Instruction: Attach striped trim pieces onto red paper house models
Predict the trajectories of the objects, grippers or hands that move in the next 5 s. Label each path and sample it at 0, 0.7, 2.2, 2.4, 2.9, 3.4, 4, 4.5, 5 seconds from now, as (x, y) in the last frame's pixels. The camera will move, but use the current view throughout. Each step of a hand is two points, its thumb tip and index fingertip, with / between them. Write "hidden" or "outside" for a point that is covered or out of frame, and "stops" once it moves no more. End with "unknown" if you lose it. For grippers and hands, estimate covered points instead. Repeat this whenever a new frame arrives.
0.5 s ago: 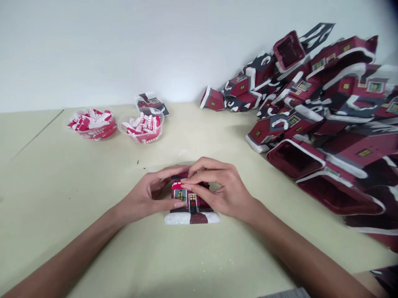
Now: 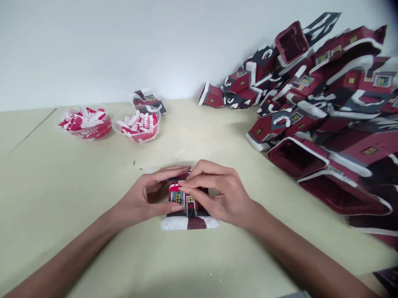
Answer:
red house model: (267, 130) (267, 130) hidden (243, 135) (189, 214) stops
red and white striped trim piece: hidden hidden hidden hidden hidden (134, 103) (203, 169) (186, 191) (180, 195)
left hand: (182, 208)/(190, 171) (183, 186)/(190, 166) (5, 159)/(15, 143) (44, 134)/(57, 127) (139, 135)/(144, 132) (140, 113)/(133, 113) (190, 175)/(190, 180) (180, 206)/(188, 189) (168, 201)/(178, 196)

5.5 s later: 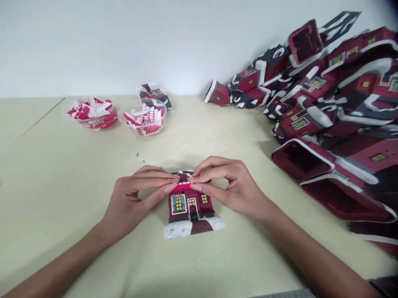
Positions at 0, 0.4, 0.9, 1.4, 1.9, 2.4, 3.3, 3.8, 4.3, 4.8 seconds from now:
red house model: (192, 207) (191, 207) (193, 210) (192, 210) (194, 212) (196, 213) (198, 226) hidden hidden hidden
red house model: (302, 161) (302, 161) (302, 161) (302, 161) (302, 161) (302, 161) (302, 161) (302, 161) (308, 161) (250, 159)
red and white striped trim piece: (182, 186) (182, 187) (184, 189) (183, 191) (184, 191) (186, 193) (183, 201) hidden hidden hidden
left hand: (173, 187)/(181, 182) (173, 189)/(180, 183) (171, 193)/(183, 186) (172, 192)/(184, 190) (169, 195)/(185, 191) (167, 195)/(188, 193) (197, 261)/(200, 204) unknown
right hand: (193, 186)/(189, 186) (193, 187)/(191, 188) (196, 186)/(194, 191) (195, 191)/(194, 195) (196, 191)/(189, 189) (197, 193)/(195, 196) (209, 193)/(196, 192) (397, 182)/(377, 156) (305, 155)/(309, 148) (259, 142)/(249, 145)

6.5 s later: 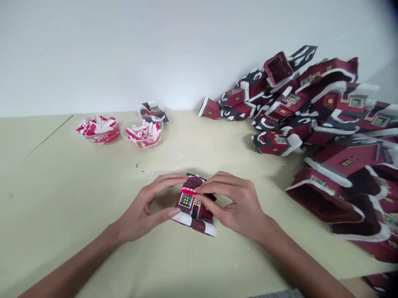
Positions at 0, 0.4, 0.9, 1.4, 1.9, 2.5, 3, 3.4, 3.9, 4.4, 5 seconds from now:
red house model: (197, 206) (196, 204) (201, 206) (201, 206) (201, 208) (201, 214) (201, 219) (209, 239) hidden hidden outside
red house model: (275, 143) (275, 143) (275, 143) (275, 143) (275, 143) (275, 143) (275, 143) (275, 143) (275, 143) (267, 140) (247, 152)
red and white striped trim piece: (189, 191) (190, 187) (192, 189) (196, 189) (194, 192) (194, 195) (195, 198) (199, 205) hidden hidden hidden
left hand: (179, 207)/(187, 181) (185, 222)/(192, 180) (176, 199)/(192, 184) (186, 190)/(194, 185) (184, 193)/(193, 190) (182, 195)/(191, 189) (178, 201)/(198, 193) (190, 218)/(209, 199) unknown
right hand: (198, 194)/(195, 194) (203, 191)/(200, 193) (204, 191)/(200, 192) (207, 191)/(204, 195) (203, 195)/(203, 200) (210, 198)/(207, 207) (210, 205)/(206, 216) (223, 203)/(208, 197) (228, 188)/(217, 184) (257, 150)/(252, 124) (232, 148)/(240, 139)

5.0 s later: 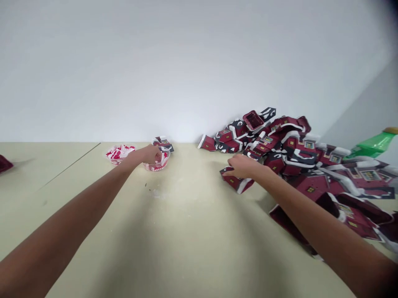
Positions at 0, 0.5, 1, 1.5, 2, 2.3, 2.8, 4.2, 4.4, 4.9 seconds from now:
red house model: (238, 179) (184, 226) (182, 239) (186, 240) (186, 240) (186, 240) (186, 240) (188, 245) stops
red and white striped trim piece: hidden hidden hidden hidden hidden (169, 153) (180, 184) (184, 219) (183, 221) (182, 224)
left hand: (164, 161)/(160, 159) (166, 160)/(162, 158) (169, 156)/(166, 151) (167, 157)/(168, 152) (171, 158)/(166, 152) (169, 159)/(167, 156) (180, 183)/(179, 187) (178, 221)/(181, 218) (177, 221)/(180, 221) (178, 224)/(181, 225)
right hand: (225, 174)/(231, 168) (171, 226)/(181, 208) (182, 235)/(191, 230) (196, 195)/(198, 199) (199, 195)/(200, 204) (200, 194)/(200, 202) (191, 207)/(194, 178) (190, 223)/(188, 226) (190, 224)/(189, 228) (189, 226)/(191, 231)

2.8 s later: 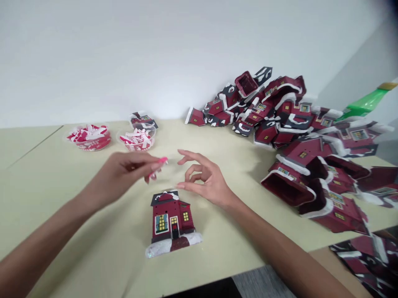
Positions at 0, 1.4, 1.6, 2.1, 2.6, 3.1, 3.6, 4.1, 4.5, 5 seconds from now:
red house model: (172, 223) (171, 227) (172, 228) (171, 229) (171, 230) (171, 229) (171, 230) (173, 230) (173, 237) (172, 237)
red and white striped trim piece: (159, 165) (167, 203) (167, 205) (166, 209) (166, 209) (167, 210) (167, 210) (168, 212) (165, 220) (167, 215)
left hand: (159, 163)/(160, 167) (161, 206)/(164, 202) (160, 206)/(163, 206) (161, 210)/(163, 210) (162, 212)/(161, 217) (162, 214)/(162, 218) (161, 213)/(163, 220) (160, 217)/(161, 227) (156, 227)/(158, 235) (155, 217)/(159, 225)
right hand: (176, 188)/(177, 156) (175, 206)/(173, 210) (175, 207)/(174, 212) (174, 210)/(177, 215) (174, 208)/(175, 211) (175, 208)/(176, 213) (176, 211)/(180, 213) (179, 214)/(187, 222) (184, 223)/(175, 233) (178, 221)/(184, 227)

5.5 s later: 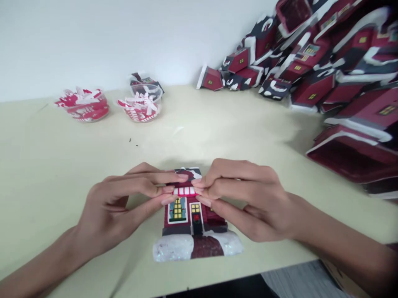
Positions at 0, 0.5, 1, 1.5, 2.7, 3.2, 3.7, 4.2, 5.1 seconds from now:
red house model: (196, 217) (194, 209) hidden hidden hidden hidden hidden hidden hidden
red house model: (354, 155) (354, 155) (309, 152) (277, 150) (208, 156) (176, 177) (171, 175) (171, 175) (175, 177)
red and white striped trim piece: hidden hidden hidden hidden hidden hidden (140, 75) (172, 139) (167, 159)
left hand: (169, 195)/(173, 208) (214, 277)/(253, 236) unknown
right hand: (210, 201)/(207, 208) (307, 152)/(301, 117) unknown

